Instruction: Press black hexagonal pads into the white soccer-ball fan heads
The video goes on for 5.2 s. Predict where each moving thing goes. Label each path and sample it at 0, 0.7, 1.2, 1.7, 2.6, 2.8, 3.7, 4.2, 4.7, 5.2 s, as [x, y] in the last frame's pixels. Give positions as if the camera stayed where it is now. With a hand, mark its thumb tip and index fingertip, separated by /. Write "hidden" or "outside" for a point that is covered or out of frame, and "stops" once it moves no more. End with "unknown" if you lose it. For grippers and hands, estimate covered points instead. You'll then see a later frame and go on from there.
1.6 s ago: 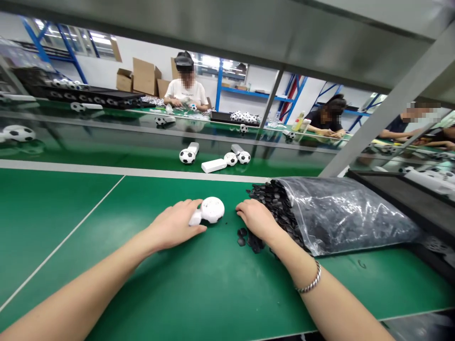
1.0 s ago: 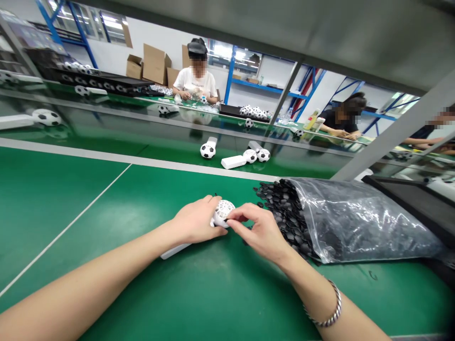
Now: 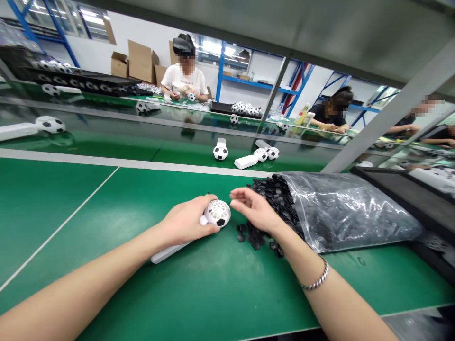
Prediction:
white soccer-ball handheld fan: [208, 220] [206, 209] [205, 208] [205, 208] [207, 206] [207, 208] [211, 205] [209, 203] stops
black hexagonal pad: [220, 223] [206, 217] [206, 217] [205, 218] [204, 217] [205, 217] hidden hidden hidden hidden
black hexagonal pad: hidden [249, 202] [226, 210] [218, 222] [218, 220] [219, 221] [209, 223] [206, 222] hidden hidden
black hexagonal pad: hidden hidden hidden hidden hidden hidden [238, 203] [217, 222] [220, 221] [216, 219]
left hand: [216, 225]/[217, 201] [198, 208]/[224, 200] [199, 215]/[222, 200] [222, 231]/[221, 200] [222, 225]/[222, 202] [223, 232]/[219, 199] [218, 228]/[226, 206] [223, 233]/[225, 209] [218, 224]/[223, 208] [221, 231]/[220, 201]
right hand: [234, 203]/[232, 195] [248, 204]/[247, 203] [234, 212]/[224, 211] [224, 223]/[220, 225] [224, 216]/[220, 200] [239, 198]/[239, 197] [238, 204]/[237, 202] [229, 222]/[218, 229] [220, 222]/[225, 208] [247, 212]/[246, 209]

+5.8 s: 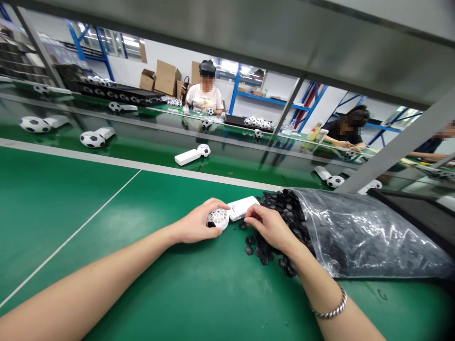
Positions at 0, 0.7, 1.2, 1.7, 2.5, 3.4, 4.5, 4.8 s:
black hexagonal pad: [247, 218] [224, 224] [227, 226] [224, 223] [226, 224] hidden hidden hidden
left hand: [219, 230]/[232, 212] [228, 231]/[232, 211] [226, 228]/[231, 212] [226, 229]/[228, 210] [226, 234]/[228, 205] [224, 223]/[223, 190] [229, 228]/[223, 194] [229, 228]/[222, 194]
right hand: [248, 219]/[247, 221] [230, 225]/[225, 227] [227, 225]/[232, 216] [229, 220]/[231, 215] [245, 214]/[247, 201] [222, 243]/[223, 219] [218, 247]/[222, 215] [218, 247]/[220, 216]

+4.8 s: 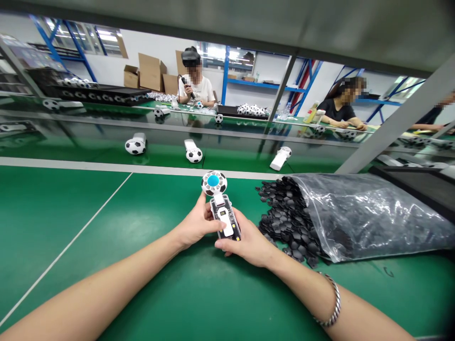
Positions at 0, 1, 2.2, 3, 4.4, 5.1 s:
white soccer-ball handheld fan: [221, 207] [221, 207] [220, 206] [220, 206] [259, 150] [259, 150]
white soccer-ball handheld fan: [136, 144] [136, 144] [136, 144] [136, 144] [223, 146] [224, 188]
left hand: [228, 224]/[218, 190] [228, 223]/[219, 189] [229, 223]/[217, 188] [229, 224]/[219, 189] [229, 218]/[221, 197] [224, 210]/[219, 195]
right hand: [217, 246]/[217, 213] [218, 244]/[218, 213] [218, 245]/[217, 212] [219, 246]/[217, 214] [229, 155]/[234, 142] [243, 147]/[240, 155]

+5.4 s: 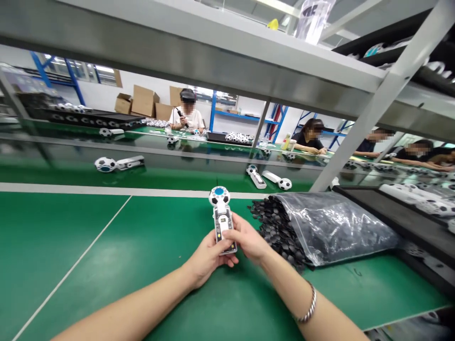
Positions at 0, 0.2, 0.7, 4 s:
left hand: [233, 238]/[232, 237] [236, 244]/[231, 236] [240, 246]/[231, 235] unknown
right hand: [225, 227]/[222, 212] [226, 236]/[219, 223] [225, 237]/[220, 220] unknown

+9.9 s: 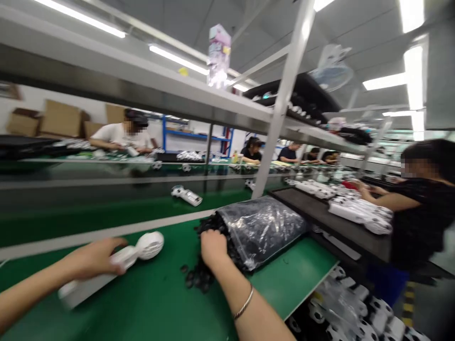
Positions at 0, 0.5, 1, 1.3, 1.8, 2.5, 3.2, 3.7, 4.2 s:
white soccer-ball handheld fan: [121, 262] [134, 284] [135, 276] [123, 283] [132, 279] [126, 273] [135, 271] [132, 270] [130, 259]
black hexagonal pad: hidden hidden hidden [181, 263] [175, 251] [151, 274] [153, 277] [137, 285] [133, 271]
left hand: [126, 262]/[131, 248] [132, 301]/[140, 265] [141, 286]/[140, 263] [128, 295]/[132, 273] [140, 289]/[147, 264] [154, 279]/[154, 256] [153, 279]/[148, 266] [130, 275]/[152, 256] [151, 280]/[151, 248]
right hand: [208, 239]/[206, 239] [200, 243]/[198, 241] [182, 270]/[185, 263] [183, 263]/[183, 262] [177, 251]/[176, 252] [156, 274]/[154, 274] [155, 279]/[158, 253] [195, 240]/[197, 238] [195, 245]/[193, 245]

